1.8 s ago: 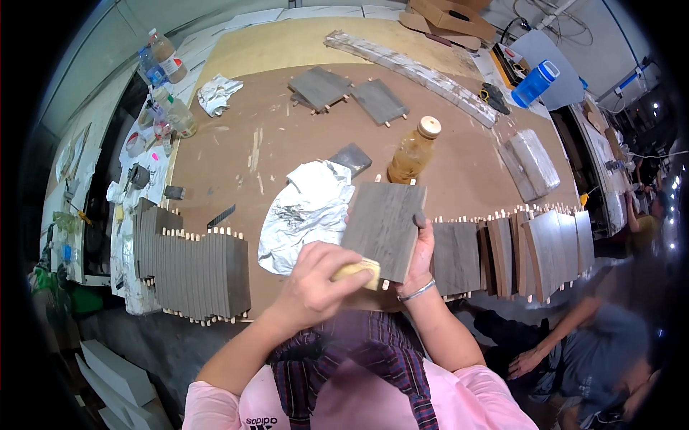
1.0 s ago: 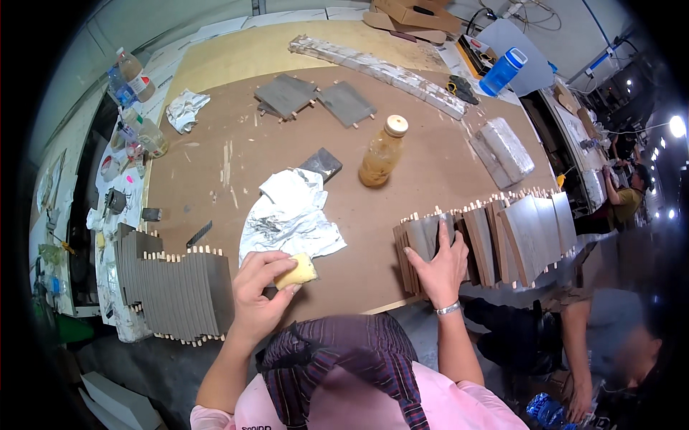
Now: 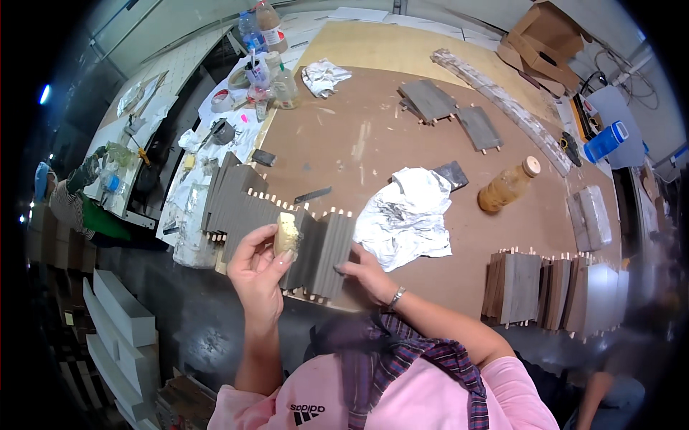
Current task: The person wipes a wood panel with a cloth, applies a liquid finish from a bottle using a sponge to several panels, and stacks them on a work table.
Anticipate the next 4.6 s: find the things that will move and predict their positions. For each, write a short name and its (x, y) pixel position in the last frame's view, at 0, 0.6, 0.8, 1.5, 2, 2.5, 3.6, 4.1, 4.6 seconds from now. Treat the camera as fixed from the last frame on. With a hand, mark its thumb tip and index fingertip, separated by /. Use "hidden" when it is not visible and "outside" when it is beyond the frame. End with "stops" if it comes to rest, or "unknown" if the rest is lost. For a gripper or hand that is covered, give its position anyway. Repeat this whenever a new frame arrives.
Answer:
yellow sponge: (286, 234) (332, 267) (334, 268) (311, 267) (314, 267) (377, 259) (413, 276) (429, 259) (449, 240)
gray wood panel with dowels: (342, 258) (350, 247) (352, 247) (340, 238) (363, 266) (423, 257) (456, 249) (451, 259) (445, 276)
small stack of gray wood panels: (329, 255) (339, 245) (341, 244) (328, 239) (326, 254) (355, 256) stops
left hand: (289, 256)/(272, 226) (322, 278)/(323, 254) (325, 278)/(325, 254) (303, 278)/(305, 252) (302, 274)/(309, 248) (361, 270)/(367, 240) (394, 285)/(427, 281) (422, 273)/(432, 247) (445, 257)/(455, 232)
right hand: (337, 265)/(335, 239) (343, 266)/(347, 234) (351, 262)/(350, 232) (328, 253)/(343, 219) (362, 258)/(359, 245) (461, 248)/(427, 236) (496, 228)/(451, 212) (471, 274)/(434, 247) (455, 298)/(429, 258)

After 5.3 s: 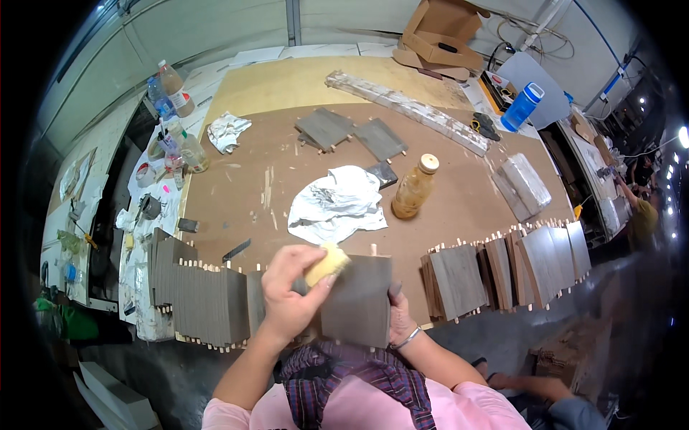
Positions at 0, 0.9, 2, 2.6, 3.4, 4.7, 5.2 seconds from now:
yellow sponge: (326, 264) (302, 265) (294, 261) (302, 262) (360, 303) (312, 285) (360, 281)
gray wood panel with dowels: (356, 300) (348, 284) (336, 275) (341, 276) (371, 272) (378, 279) (367, 296)
left hand: (327, 276)/(323, 254) (286, 268)/(295, 250) (284, 266)/(284, 247) (294, 269)/(295, 249) (354, 316)/(359, 297) (306, 298)/(309, 282) (360, 290)/(358, 268)
right hand: (398, 284)/(347, 276) (390, 257)/(356, 255) (361, 302)/(352, 265) (356, 291)/(354, 260) (405, 248)/(357, 246) (419, 265)/(368, 248) (382, 314)/(356, 278)

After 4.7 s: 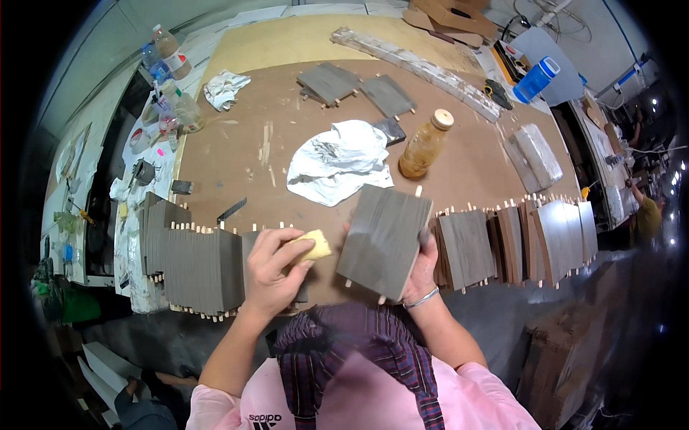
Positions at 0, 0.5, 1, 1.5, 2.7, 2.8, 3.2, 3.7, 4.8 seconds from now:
yellow sponge: (311, 246) (368, 242) (313, 208) (276, 211) (259, 209) stops
large stained white cloth: (339, 162) (339, 162) (339, 162) (339, 162) (314, 182) (376, 208) (367, 206) (319, 164) (319, 164)
gray wood panel with dowels: (384, 242) (371, 260) (359, 264) (399, 247) (424, 216) (423, 217) (405, 238) (411, 244) (384, 244)
left hand: (305, 261)/(308, 244) (365, 253)/(364, 228) (321, 222)/(318, 201) (267, 201)/(265, 207) (314, 190)/(320, 176) (371, 228)/(383, 216) (376, 251)/(393, 235) (348, 225)/(350, 203) (248, 213)/(253, 201)
right hand: (430, 228)/(374, 207) (388, 281)/(360, 240) (388, 293)/(353, 243) (445, 234)/(390, 216) (469, 201)/(418, 178) (462, 205)/(425, 184) (448, 218)/(398, 205) (458, 223)/(394, 202) (414, 237)/(394, 232)

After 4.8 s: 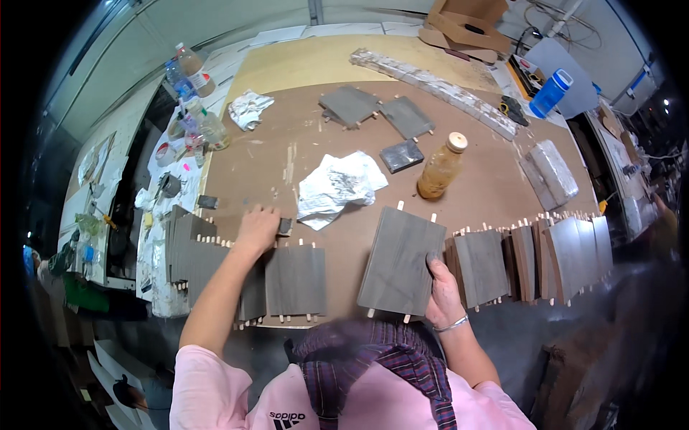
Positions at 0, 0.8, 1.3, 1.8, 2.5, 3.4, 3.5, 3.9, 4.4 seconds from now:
yellow sponge: (281, 227) (359, 238) (358, 251) (352, 248) (358, 225) (352, 277) (364, 270) (362, 203) (435, 301)
gray wood panel with dowels: (402, 261) (400, 264) (402, 262) (402, 268) (400, 275) (436, 241) (434, 244) (414, 268) (419, 248)
left hand: (272, 228)/(278, 217) (353, 249)/(348, 228) (349, 267)/(337, 256) (351, 269)/(349, 239) (350, 237)/(353, 205) (351, 293)/(355, 263) (362, 285)/(364, 254) (364, 225)/(361, 191) (426, 308)/(434, 275)
right hand: (430, 255)/(412, 250) (415, 259)/(403, 251) (416, 261)/(406, 252) (416, 265)/(405, 254) (414, 273)/(404, 256) (450, 245)/(445, 225) (445, 246)/(439, 227) (428, 259)/(421, 245) (407, 262)/(389, 271)

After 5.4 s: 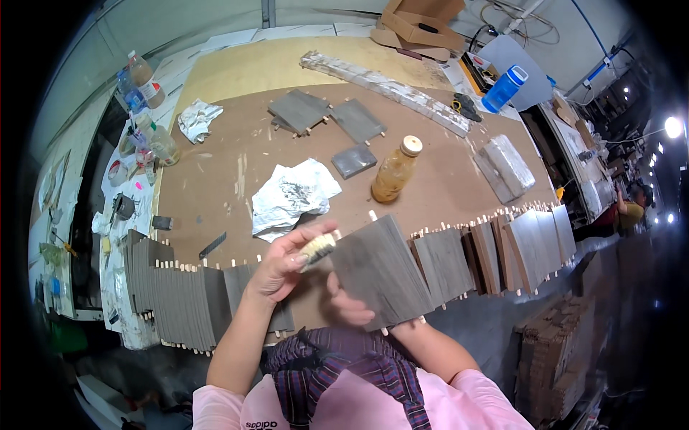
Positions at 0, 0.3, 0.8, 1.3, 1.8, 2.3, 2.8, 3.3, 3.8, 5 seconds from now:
yellow sponge: (317, 250) (316, 255) (334, 248) (265, 283) (253, 311) (254, 305) (282, 291) (278, 277) stops
large stained white cloth: (293, 197) (293, 197) (293, 197) (293, 197) (293, 197) (293, 197) (293, 197) (293, 197) (300, 194) (307, 186)
gray wood panel with dowels: (378, 273) (355, 282) (428, 275) (442, 264) stops
gray wood panel with dowels: (250, 298) (250, 298) (250, 298) (250, 298) (248, 306) (263, 304) (311, 301) (359, 289) (410, 294) (392, 279)
left hand: (304, 258)/(323, 234) (311, 258)/(327, 244) (327, 253)/(339, 237) (256, 288)/(275, 256) (261, 315)/(256, 302) (259, 311)/(257, 294) (271, 291)/(294, 266) (268, 268)/(275, 274) (278, 223)/(265, 200) (296, 204)/(309, 181)
right hand: (366, 258)/(338, 289) (363, 278)/(343, 282) (444, 278)/(443, 255) (405, 273)/(415, 248) (279, 303)/(290, 283) (291, 293)/(296, 279) (387, 247)/(332, 249) (401, 250)/(357, 250) (421, 256)/(363, 249) (406, 241)/(345, 236)

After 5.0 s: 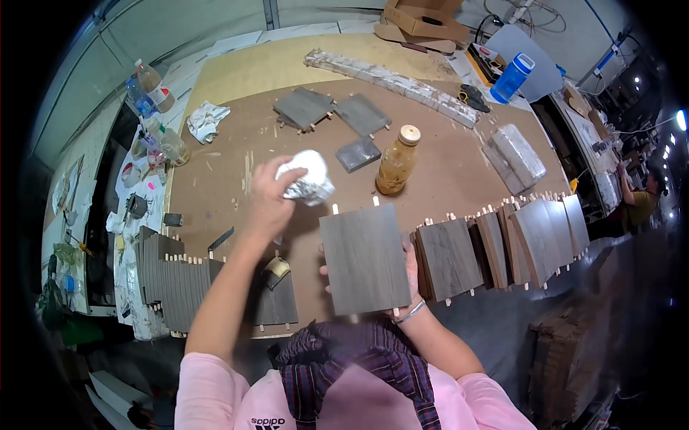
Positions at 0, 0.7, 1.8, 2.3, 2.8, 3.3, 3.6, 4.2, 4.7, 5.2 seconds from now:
yellow sponge: (277, 271) (281, 268) (374, 280) (322, 225) (367, 258) (304, 223) (339, 237) (335, 314) (330, 279) (329, 276)
gray wood panel with dowels: (365, 259) (366, 258) (359, 269) (356, 275) (364, 269) (360, 272) (368, 271) (384, 247) stops
left hand: (298, 196)/(310, 173) (283, 278)/(273, 257) (358, 284)/(358, 269) (322, 240)/(315, 222) (359, 265)/(348, 250) (307, 234)/(303, 218) (330, 253)/(339, 231) (328, 315)/(341, 300) (324, 289)/(340, 279) (320, 286)/(335, 275)
right hand: (406, 231)/(345, 226) (413, 234)/(360, 226) (384, 246)/(344, 250) (395, 263)/(339, 257) (384, 295)/(354, 263) (417, 253)/(358, 238) (423, 248)/(375, 233) (437, 229)/(386, 212) (423, 230)/(390, 217) (427, 231)/(395, 217)

